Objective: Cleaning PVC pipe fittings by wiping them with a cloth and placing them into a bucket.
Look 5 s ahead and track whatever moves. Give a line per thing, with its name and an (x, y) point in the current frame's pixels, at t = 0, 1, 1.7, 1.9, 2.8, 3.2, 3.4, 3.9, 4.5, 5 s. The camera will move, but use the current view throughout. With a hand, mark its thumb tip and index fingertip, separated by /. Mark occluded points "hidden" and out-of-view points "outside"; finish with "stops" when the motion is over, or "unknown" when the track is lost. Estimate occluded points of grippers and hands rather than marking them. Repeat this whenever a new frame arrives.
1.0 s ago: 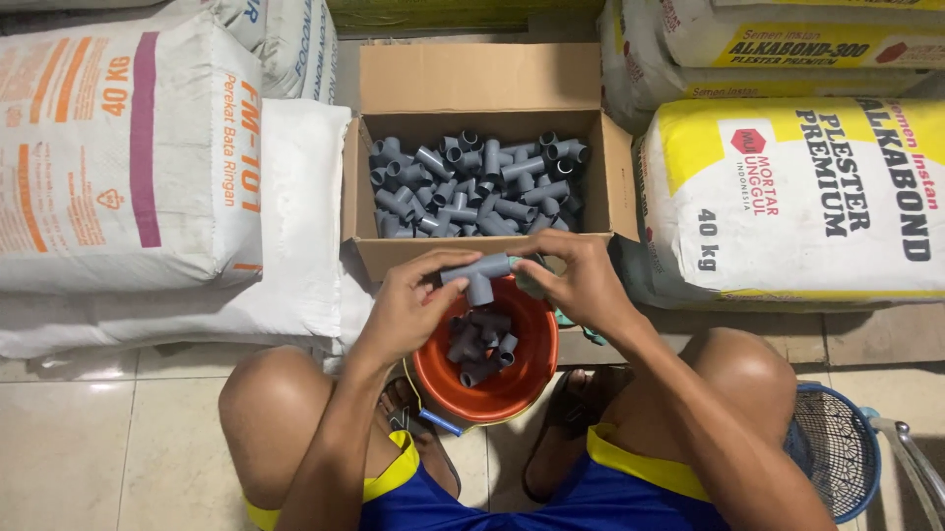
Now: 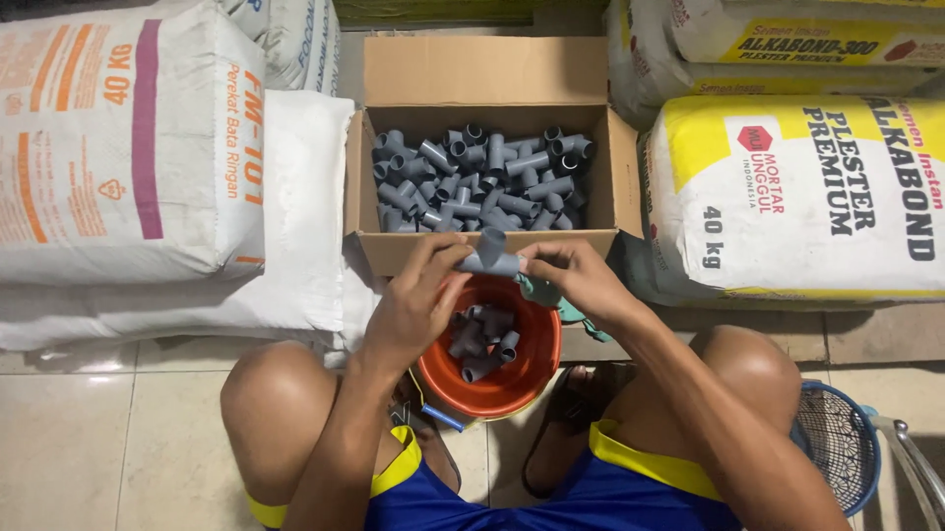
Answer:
gray PVC tee fitting: (490, 257) (488, 260) (460, 242) (463, 250) (471, 261) (454, 256) (460, 260) (468, 261) (475, 261) (486, 271)
teal cloth: (549, 294) (543, 288) (547, 270) (548, 270) (558, 282) (577, 293) (581, 293) (575, 289) (566, 283) (545, 275)
left hand: (466, 277)/(473, 251) (448, 274)/(475, 253) (475, 272)/(443, 229) (481, 280)/(449, 244) (477, 284)/(453, 255) (466, 276)/(445, 248) (467, 280)/(444, 252) (478, 283)/(451, 252) (481, 282)/(464, 249) (478, 282)/(486, 254)
right hand: (528, 269)/(511, 272) (519, 262)/(509, 269) (503, 263)/(494, 238) (505, 262)/(491, 246) (507, 269)/(512, 253) (493, 276)/(485, 257) (497, 273)/(488, 259) (500, 272)/(497, 258) (504, 275)/(497, 251) (507, 274)/(514, 262)

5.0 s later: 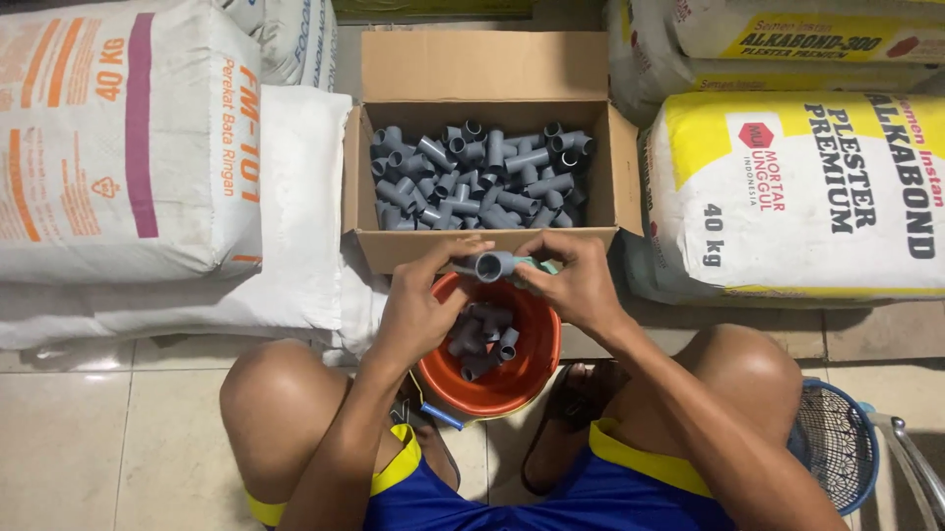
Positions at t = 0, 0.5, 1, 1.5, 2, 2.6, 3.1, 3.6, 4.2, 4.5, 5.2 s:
gray PVC tee fitting: (490, 267) (484, 252) (489, 262) (477, 264) (485, 251) (489, 266) (488, 254) (490, 266) (484, 255) (484, 253) (452, 240)
teal cloth: (549, 271) (550, 267) (548, 289) (549, 272) (547, 275) (537, 287) (550, 279) (535, 288) (540, 276) (537, 271) (543, 260)
left hand: (482, 278)/(490, 250) (449, 266)/(475, 211) (469, 276)/(488, 240) (479, 271)/(462, 259) (441, 237)/(462, 235) (461, 270)/(486, 247) (486, 272)/(477, 249) (462, 266)/(490, 245) (482, 278)/(459, 204) (471, 277)/(477, 230) (469, 256)/(432, 208)
right hand: (511, 270)/(518, 258) (514, 261)/(518, 249) (521, 273)/(514, 259) (511, 266)/(506, 260) (526, 253)/(518, 242) (517, 265)/(511, 258) (526, 258)/(521, 241) (519, 270)/(509, 264) (523, 260)/(514, 255) (523, 256)/(507, 252) (540, 228)/(529, 194)

